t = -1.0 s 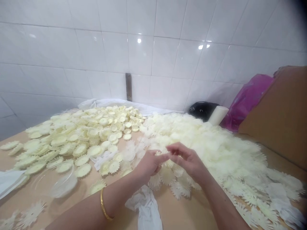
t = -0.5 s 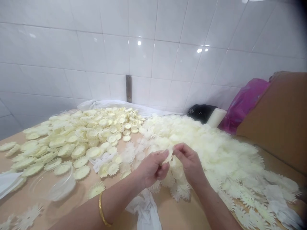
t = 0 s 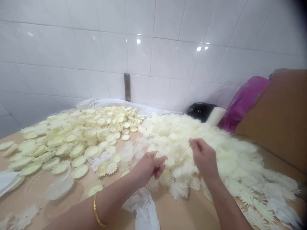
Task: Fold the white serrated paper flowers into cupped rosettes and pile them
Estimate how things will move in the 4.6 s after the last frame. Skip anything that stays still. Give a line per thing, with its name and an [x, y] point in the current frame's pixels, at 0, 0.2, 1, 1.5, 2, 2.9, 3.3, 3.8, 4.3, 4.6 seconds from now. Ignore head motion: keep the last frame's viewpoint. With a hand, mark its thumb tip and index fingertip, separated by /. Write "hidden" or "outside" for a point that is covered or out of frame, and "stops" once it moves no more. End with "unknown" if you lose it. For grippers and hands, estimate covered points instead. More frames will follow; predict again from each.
stack of cream serrated paper flowers: [160, 157] [159, 158] [160, 157] [158, 157] [162, 157] [159, 159] [161, 158] [163, 162] [159, 164] [163, 157]
left hand: [168, 158]/[162, 160] [168, 158]/[161, 159] [164, 151]/[162, 158] [166, 157]/[159, 163] [171, 166]/[163, 161] [171, 161]/[160, 165] [172, 165]/[167, 157] [167, 158]/[163, 166] [162, 148]/[161, 161] [167, 152]/[159, 162]
right hand: [188, 140]/[189, 147] [179, 146]/[178, 149] [189, 141]/[191, 150] [176, 148]/[176, 154] [172, 152]/[175, 158] [173, 149]/[171, 151] [177, 146]/[178, 153] [188, 140]/[190, 150] [161, 160]/[162, 159] [190, 139]/[188, 149]

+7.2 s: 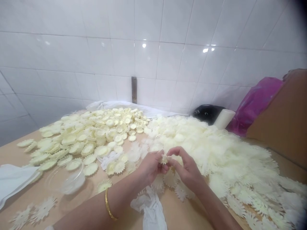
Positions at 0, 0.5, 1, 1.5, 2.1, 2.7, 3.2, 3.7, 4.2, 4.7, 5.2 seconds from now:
stack of cream serrated paper flowers: [165, 159] [154, 152] [165, 160] [166, 160] [166, 160] [165, 156] [164, 157] [165, 161] [169, 163] [165, 159] [167, 158]
thin white serrated paper flower: [168, 159] [177, 171] [173, 157] [175, 158] [174, 160] hidden hidden hidden hidden hidden hidden
left hand: [166, 151]/[168, 157] [157, 147]/[158, 151] [172, 154]/[170, 158] [175, 158]/[173, 162] [173, 160]/[169, 161] [171, 156]/[172, 156] [172, 155]/[168, 162] [178, 164]/[173, 170] [174, 162]/[173, 169] [175, 160]/[168, 167] [173, 156]/[173, 160]
right hand: [171, 159]/[169, 158] [173, 166]/[169, 170] [174, 153]/[177, 162] [174, 151]/[180, 165] [175, 152]/[184, 166] [186, 147]/[189, 157] [182, 149]/[184, 159] [172, 157]/[170, 161] [187, 145]/[190, 150] [172, 158]/[171, 159] [187, 147]/[193, 157]

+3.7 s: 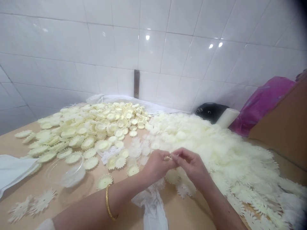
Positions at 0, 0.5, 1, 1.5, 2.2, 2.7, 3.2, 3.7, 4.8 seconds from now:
stack of cream serrated paper flowers: [167, 158] [171, 160] [168, 156] [169, 155] [168, 155] [169, 158] [171, 157] [176, 164] [173, 160]
left hand: [182, 162]/[175, 167] [177, 160]/[175, 166] [178, 157]/[171, 164] [176, 153]/[175, 157] [174, 151]/[168, 162] [171, 145]/[173, 158] [176, 153]/[169, 162] [174, 150]/[172, 164] [178, 156]/[171, 164]
right hand: [175, 154]/[173, 158] [191, 143]/[193, 147] [176, 155]/[174, 156] [191, 145]/[197, 155] [176, 155]/[175, 153] [189, 145]/[191, 155] [182, 148]/[182, 158] [182, 149]/[183, 158] [182, 151]/[179, 155]

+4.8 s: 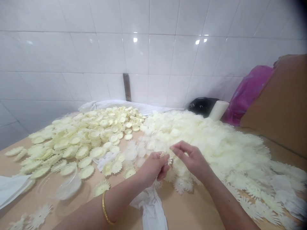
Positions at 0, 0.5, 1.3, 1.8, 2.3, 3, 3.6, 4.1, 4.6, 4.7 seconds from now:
left hand: [171, 155]/[165, 163] [173, 156]/[163, 168] [173, 158]/[173, 167] [168, 151]/[166, 166] [173, 155]/[172, 165] [171, 154]/[170, 157] [169, 151]/[165, 166] [167, 149]/[171, 167] [171, 156]/[168, 165] [171, 154]/[167, 165]
right hand: [174, 149]/[172, 153] [171, 151]/[173, 159] [183, 140]/[180, 148] [175, 146]/[173, 154] [173, 151]/[173, 158] [188, 140]/[185, 143] [175, 146]/[172, 151] [178, 144]/[183, 155] [180, 143]/[178, 146] [176, 146]/[173, 149]

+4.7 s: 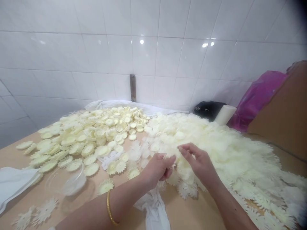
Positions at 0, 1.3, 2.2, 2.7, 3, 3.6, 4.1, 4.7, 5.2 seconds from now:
stack of cream serrated paper flowers: [171, 160] [172, 162] [171, 162] [172, 160] [172, 162] [172, 161] [174, 166] [171, 161] [173, 166]
left hand: [177, 156]/[172, 167] [178, 155]/[168, 168] [177, 162]/[171, 171] [178, 159]/[169, 168] [176, 159]/[172, 167] [178, 158]/[167, 169] [172, 152]/[177, 175] [178, 161]/[170, 167] [176, 154]/[163, 166]
right hand: [182, 149]/[179, 152] [180, 151]/[177, 155] [182, 148]/[180, 150] [179, 152]/[182, 162] [191, 145]/[189, 146] [177, 155]/[176, 158] [185, 148]/[187, 157] [187, 147]/[185, 149] [176, 155]/[174, 159]

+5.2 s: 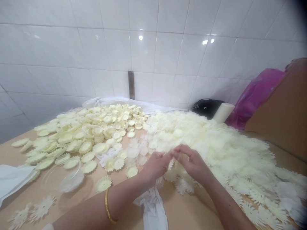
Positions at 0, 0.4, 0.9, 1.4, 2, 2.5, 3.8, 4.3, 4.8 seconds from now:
stack of cream serrated paper flowers: [171, 162] [171, 163] hidden hidden [172, 154] [172, 158] [171, 156] [166, 154] [172, 159]
left hand: [174, 151]/[161, 163] [173, 152]/[164, 166] [177, 161]/[172, 168] [178, 175]/[179, 178] [169, 156]/[173, 158] [173, 152]/[171, 154] [174, 153]/[174, 155] [169, 144]/[161, 157] [174, 148]/[164, 160]
right hand: [174, 152]/[172, 156] [185, 144]/[184, 151] [188, 145]/[192, 152] [189, 142]/[191, 145] [182, 149]/[179, 149] [176, 154]/[172, 152] [176, 149]/[176, 157] [180, 145]/[178, 153] [177, 148]/[178, 157]

